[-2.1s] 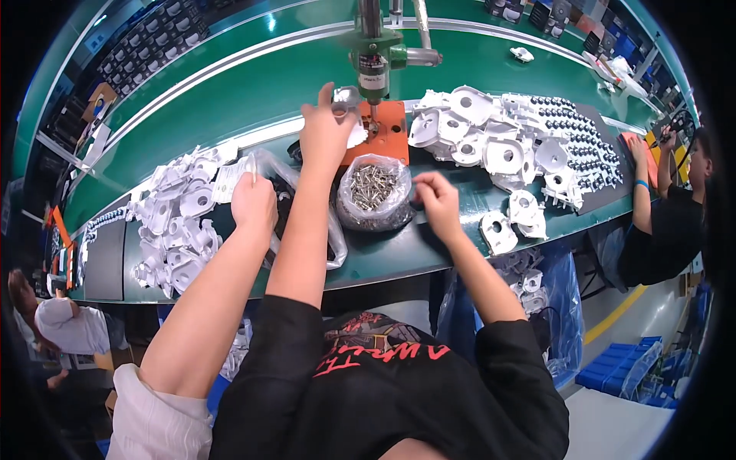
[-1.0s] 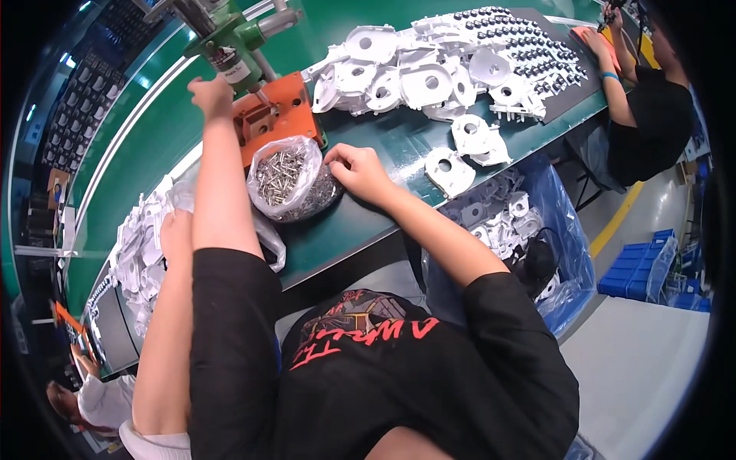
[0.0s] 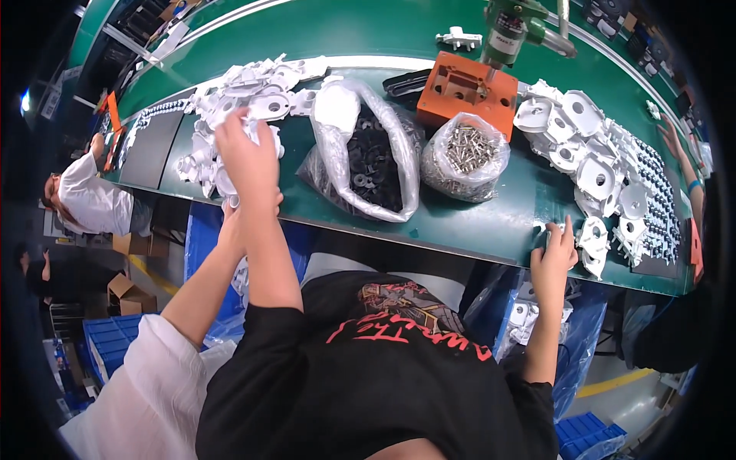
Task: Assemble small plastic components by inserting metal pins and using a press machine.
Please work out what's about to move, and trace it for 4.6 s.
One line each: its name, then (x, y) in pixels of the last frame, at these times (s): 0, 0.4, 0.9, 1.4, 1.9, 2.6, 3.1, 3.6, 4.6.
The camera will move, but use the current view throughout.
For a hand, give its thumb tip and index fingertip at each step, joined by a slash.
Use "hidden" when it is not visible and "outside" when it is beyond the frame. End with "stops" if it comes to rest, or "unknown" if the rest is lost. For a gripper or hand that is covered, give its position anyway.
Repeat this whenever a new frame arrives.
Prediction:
white plastic housing cover: (255, 129) (254, 123) (317, 84) (488, 129) (475, 121) (478, 85) (472, 82) (455, 82) (455, 82)
white plastic housing base: (547, 239) (552, 235) (526, 209) (505, 135) (490, 127) (496, 90) (487, 95) (463, 91) (463, 91)
left hand: (261, 125)/(246, 113) (251, 125)/(242, 115) (297, 103)/(304, 92) (468, 188)/(474, 134) (446, 146)/(461, 128) (459, 107)/(453, 93) (455, 95)/(471, 89) (411, 118)/(418, 114) (463, 55)/(462, 60)
right hand: (545, 250)/(552, 224) (555, 243)/(555, 221) (523, 227)/(540, 191) (489, 161)/(524, 119) (480, 141)/(496, 116) (485, 123)/(511, 83) (481, 157)/(479, 145) (486, 153)/(487, 147) (493, 135)/(496, 132)

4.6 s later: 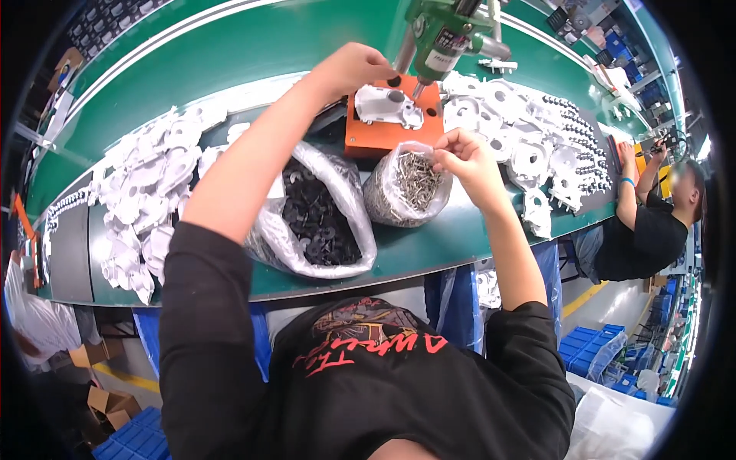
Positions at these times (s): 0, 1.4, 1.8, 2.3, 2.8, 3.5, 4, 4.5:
white plastic housing cover: (388, 106) (395, 102) (395, 102) (397, 102) (398, 102) (403, 104) (393, 102) (417, 102)
white plastic housing base: (400, 115) (409, 116) (410, 116) (411, 117) (411, 116) (419, 117) (410, 117) (426, 116)
small black plastic piece: (393, 80) (413, 107) (413, 107) (413, 107) (413, 107) (413, 107) (413, 107) (426, 105)
metal pin: (435, 151) (418, 99) (418, 98) (420, 98) (418, 101) hidden hidden hidden
metal press lever: (496, 18) (496, 18) (496, 18) (496, 18) (496, 18) (513, 20) (515, 89) (517, 21)
left hand: (390, 72)/(386, 76) (405, 133)/(396, 98) (404, 136)/(397, 105) (402, 139)/(395, 108) (404, 139)/(397, 109) (400, 140)/(397, 116) (395, 130)/(390, 101) (413, 105)/(415, 81)
right hand: (436, 153)/(436, 148) (419, 98)/(421, 93) (420, 97)/(422, 94) (420, 99)/(423, 96) (434, 117)/(419, 102) outside (454, 179)/(470, 154) outside

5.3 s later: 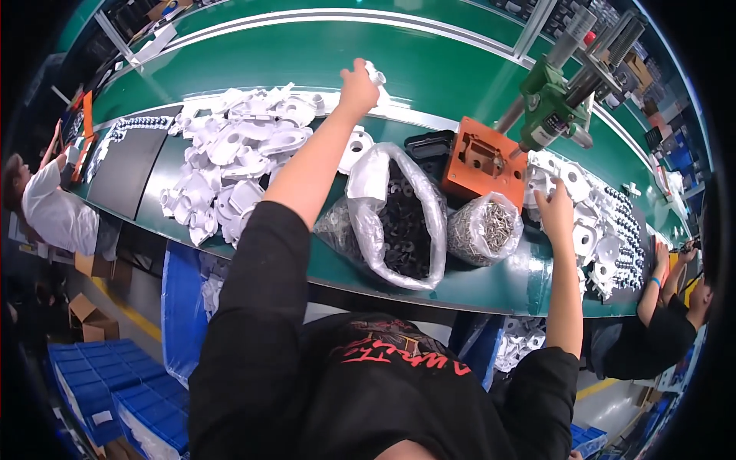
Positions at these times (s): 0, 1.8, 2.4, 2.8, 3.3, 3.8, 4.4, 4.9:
white plastic housing cover: (375, 80) (430, 70) (430, 70) (430, 70) hidden hidden hidden hidden
white plastic housing base: (379, 92) (443, 80) (443, 80) (443, 80) hidden hidden hidden hidden
white plastic housing cover: (357, 149) (420, 124) (494, 155) (492, 154) (490, 154) (493, 154) (493, 158) (488, 159)
white plastic housing base: (541, 186) (447, 143) (506, 169) (504, 170) (500, 171) stops
left hand: (377, 85)/(363, 63) (436, 147)/(429, 122) (483, 163)/(494, 152) (479, 167)/(485, 162) (482, 163)/(485, 156) (484, 164)/(489, 150) (482, 166)/(484, 161) (465, 176)/(475, 162)
right hand: (538, 190)/(553, 184) (469, 201)/(484, 172) (501, 225)/(503, 220) (499, 224)/(499, 215) (499, 222)/(499, 213) (500, 222)/(500, 215) (506, 215)/(504, 209) (508, 215)/(508, 208)

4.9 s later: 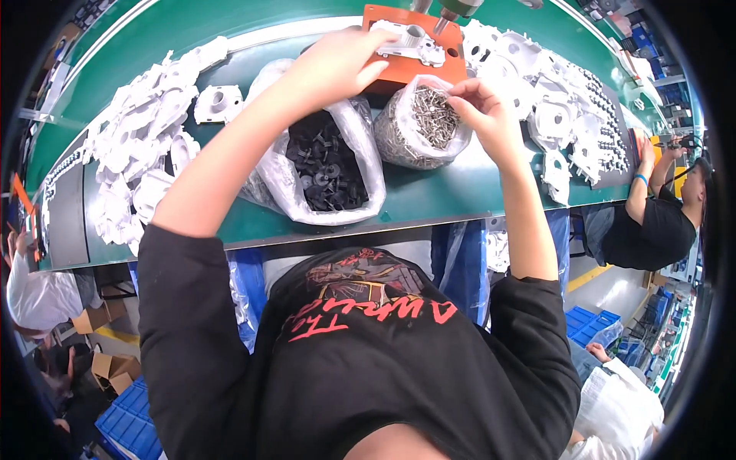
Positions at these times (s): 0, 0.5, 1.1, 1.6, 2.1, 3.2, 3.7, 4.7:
white plastic housing cover: (407, 40) (405, 40) (405, 40) (405, 40) (405, 40) (407, 35) (401, 32) (428, 39)
metal pin: (446, 95) (446, 93) (445, 92) (464, 49) (433, 37) hidden hidden hidden
left hand: (381, 67)/(388, 47) (332, 177)/(331, 168) (322, 105)/(315, 107) (424, 29)/(419, 28) (427, 29)/(421, 19) (415, 75)/(405, 50) (414, 75)/(405, 49) (432, 48)/(433, 26)
right hand: (453, 100)/(450, 92) (451, 97)/(450, 93) (451, 97)/(450, 92) (470, 51)/(467, 49) (437, 34)/(435, 30) (445, 59)/(437, 41) unknown

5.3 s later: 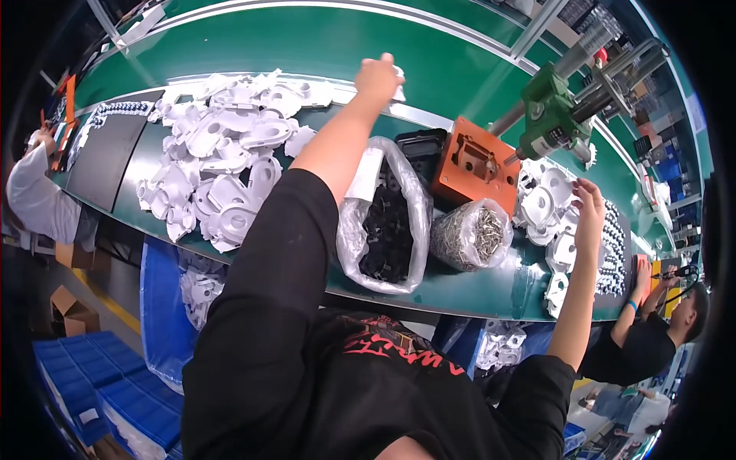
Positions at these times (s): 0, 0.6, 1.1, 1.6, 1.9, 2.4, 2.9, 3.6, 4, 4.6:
white plastic housing cover: (397, 80) (576, 170) stops
white plastic housing base: (398, 91) (576, 172) stops
white plastic housing cover: (299, 141) (322, 152) (418, 151) (462, 221) (460, 216) (506, 173) (490, 162) (484, 166) stops
white plastic housing base: hidden (547, 208) (506, 214) (476, 208) (484, 211) (509, 184) (501, 177) (493, 179) stops
metal pin: hidden hidden hidden hidden hidden hidden hidden (485, 212) (496, 213) (523, 187)
left hand: (403, 79)/(388, 61) (314, 151)/(321, 135) (386, 134)/(400, 119) (440, 196)/(452, 175) (446, 190)/(447, 148) (479, 182)/(477, 166) (477, 170)/(481, 168) (380, 232)/(381, 221) (418, 206)/(410, 201) (493, 155)/(488, 148)
right hand: (581, 188)/(579, 179) (530, 209)/(544, 209) (524, 211)/(509, 199) (482, 212)/(469, 189) (492, 201)/(482, 176) (495, 220)/(507, 200) (478, 226)/(484, 210) (488, 219)/(490, 213) (500, 217)/(497, 210) (527, 188)/(527, 184)

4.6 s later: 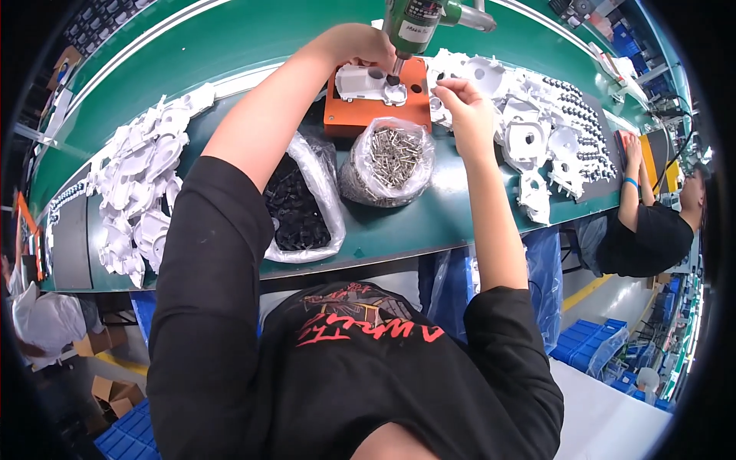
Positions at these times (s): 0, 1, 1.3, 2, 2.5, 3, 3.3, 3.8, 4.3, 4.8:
white plastic housing cover: (368, 84) (367, 79) (371, 80) (364, 77) (379, 75) (381, 78) (371, 84) (255, 33) (209, 72) (209, 72)
white plastic housing base: (385, 93) (386, 92) (389, 94) (385, 91) (398, 90) (394, 91) (376, 91) (258, 41) (213, 75) (213, 75)
white plastic housing cover: hidden hidden hidden hidden hidden hidden hidden hidden (135, 136) (122, 102)
white plastic housing base: hidden hidden hidden hidden hidden hidden hidden (519, 132) (532, 118) (442, 100)
metal pin: (435, 87) (395, 77) hidden hidden hidden hidden hidden hidden hidden hidden
metal press lever: (480, 6) (480, 6) (480, 6) outside (529, 11) (527, 22) outside outside stops
left hand: (392, 70)/(385, 66) (370, 116)/(366, 96) (378, 114)/(374, 97) (378, 108)/(376, 99) (378, 113)/(379, 100) (370, 80)/(367, 56) (385, 85)/(394, 53) (286, 32)/(253, 10) (148, 141)/(133, 131) (112, 118)/(105, 116)
right hand: (438, 87)/(439, 83) (397, 77)/(402, 72) (406, 89)/(401, 79) outside outside outside outside (509, 144)/(518, 110) (542, 117)/(545, 97) (460, 98)/(457, 62)

